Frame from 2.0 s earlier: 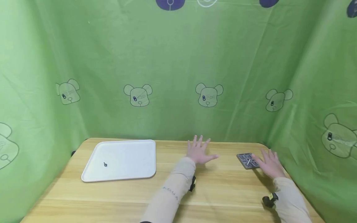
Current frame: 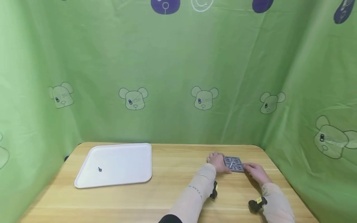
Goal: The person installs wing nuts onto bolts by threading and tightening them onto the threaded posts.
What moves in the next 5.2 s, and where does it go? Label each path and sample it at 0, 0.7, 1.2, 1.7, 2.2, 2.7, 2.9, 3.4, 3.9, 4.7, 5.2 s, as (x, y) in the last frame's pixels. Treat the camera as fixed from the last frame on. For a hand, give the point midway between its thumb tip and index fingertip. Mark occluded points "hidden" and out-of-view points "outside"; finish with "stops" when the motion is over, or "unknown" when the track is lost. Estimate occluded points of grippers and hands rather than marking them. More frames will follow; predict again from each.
gray square threaded base plate: (234, 164) (218, 169) (202, 171) (186, 175) (181, 179) stops
left hand: (235, 163) (220, 169) (205, 172) (189, 175) (184, 179) (183, 179) (183, 177) (152, 155) (109, 158) (110, 165) (111, 166)
right hand: (251, 163) (235, 170) (219, 174) (204, 178) (198, 176) stops

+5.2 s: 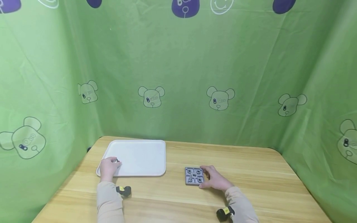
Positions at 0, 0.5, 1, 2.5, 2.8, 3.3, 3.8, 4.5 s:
small black wing nut: (118, 161) (118, 160) (119, 154) (172, 152) (179, 158) (187, 167) (189, 171) (190, 173)
left hand: (128, 160) (128, 159) (129, 152) (182, 152) (189, 158) (196, 166) (200, 171) (200, 172)

